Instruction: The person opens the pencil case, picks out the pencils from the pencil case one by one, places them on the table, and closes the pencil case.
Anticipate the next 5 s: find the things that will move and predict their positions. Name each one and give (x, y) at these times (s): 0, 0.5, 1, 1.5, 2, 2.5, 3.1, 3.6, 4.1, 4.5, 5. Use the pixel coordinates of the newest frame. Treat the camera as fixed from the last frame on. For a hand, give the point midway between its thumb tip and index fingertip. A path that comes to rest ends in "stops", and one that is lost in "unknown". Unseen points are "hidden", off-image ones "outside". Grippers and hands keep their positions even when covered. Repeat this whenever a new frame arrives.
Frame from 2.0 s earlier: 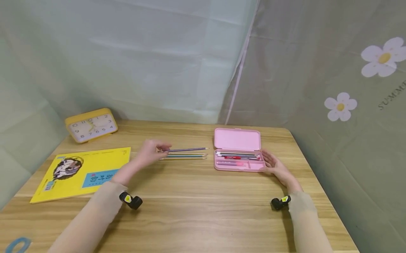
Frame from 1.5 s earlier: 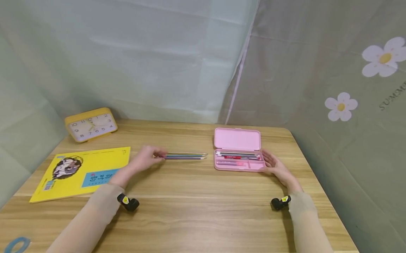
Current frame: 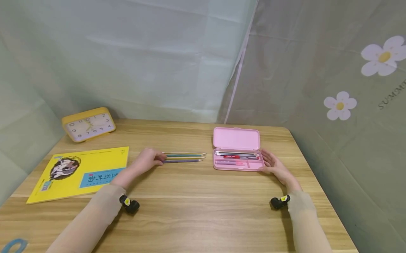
left hand: (157, 161) (158, 161) (160, 160) (184, 151) (207, 149) (216, 151) (218, 155) stops

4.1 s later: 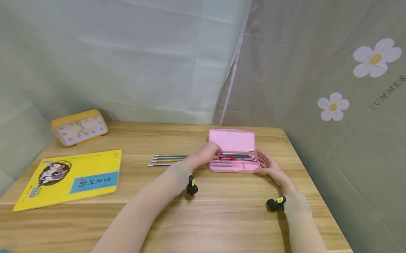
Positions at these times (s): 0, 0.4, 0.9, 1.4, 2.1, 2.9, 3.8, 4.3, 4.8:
dark blue pencil: hidden hidden (236, 155) (236, 155) (234, 154) (218, 149) (182, 156) (174, 161) (173, 168)
left hand: (215, 156) (215, 156) (214, 156) (214, 155) (214, 155) (195, 149) (157, 156) (150, 165) (150, 168)

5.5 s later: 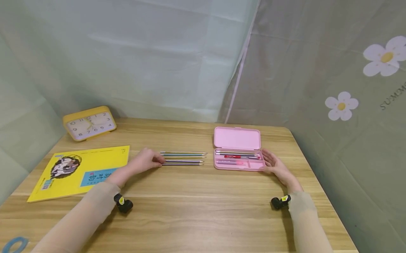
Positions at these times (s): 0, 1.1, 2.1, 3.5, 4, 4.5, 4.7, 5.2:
left hand: (156, 164) (158, 162) (201, 144) (219, 154) stops

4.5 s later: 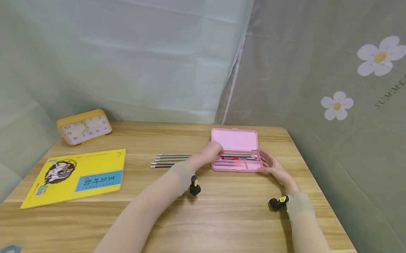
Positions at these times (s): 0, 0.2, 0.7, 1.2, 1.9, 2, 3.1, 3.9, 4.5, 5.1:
dark striped pencil: (236, 154) (236, 154) (233, 151) (226, 145) (200, 146) (196, 147) (176, 168) (175, 169) (175, 169) (160, 170)
left hand: (215, 155) (215, 155) (213, 153) (203, 146) (175, 146) (171, 147) (154, 168) (153, 170) (155, 169) (170, 161)

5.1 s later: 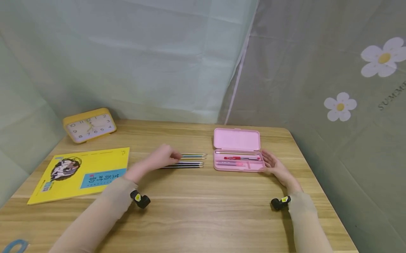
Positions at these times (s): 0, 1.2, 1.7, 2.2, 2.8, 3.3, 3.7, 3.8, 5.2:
yellow pencil: (237, 153) (237, 153) (237, 153) (238, 154) (239, 154) (240, 155) (238, 156) (239, 156) (213, 137)
left hand: (173, 160) (217, 146) (218, 151) (218, 154) (219, 154) (217, 155) (217, 154) (217, 155) (188, 139)

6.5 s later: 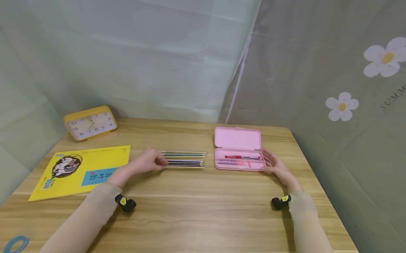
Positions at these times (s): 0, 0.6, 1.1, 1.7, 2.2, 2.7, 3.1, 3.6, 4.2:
yellow pencil: (181, 167) (181, 168) (182, 169) (190, 167) stops
left hand: (157, 167) (156, 169) (156, 168) (164, 164) (185, 144) (199, 136) (207, 137) (213, 137) (214, 139)

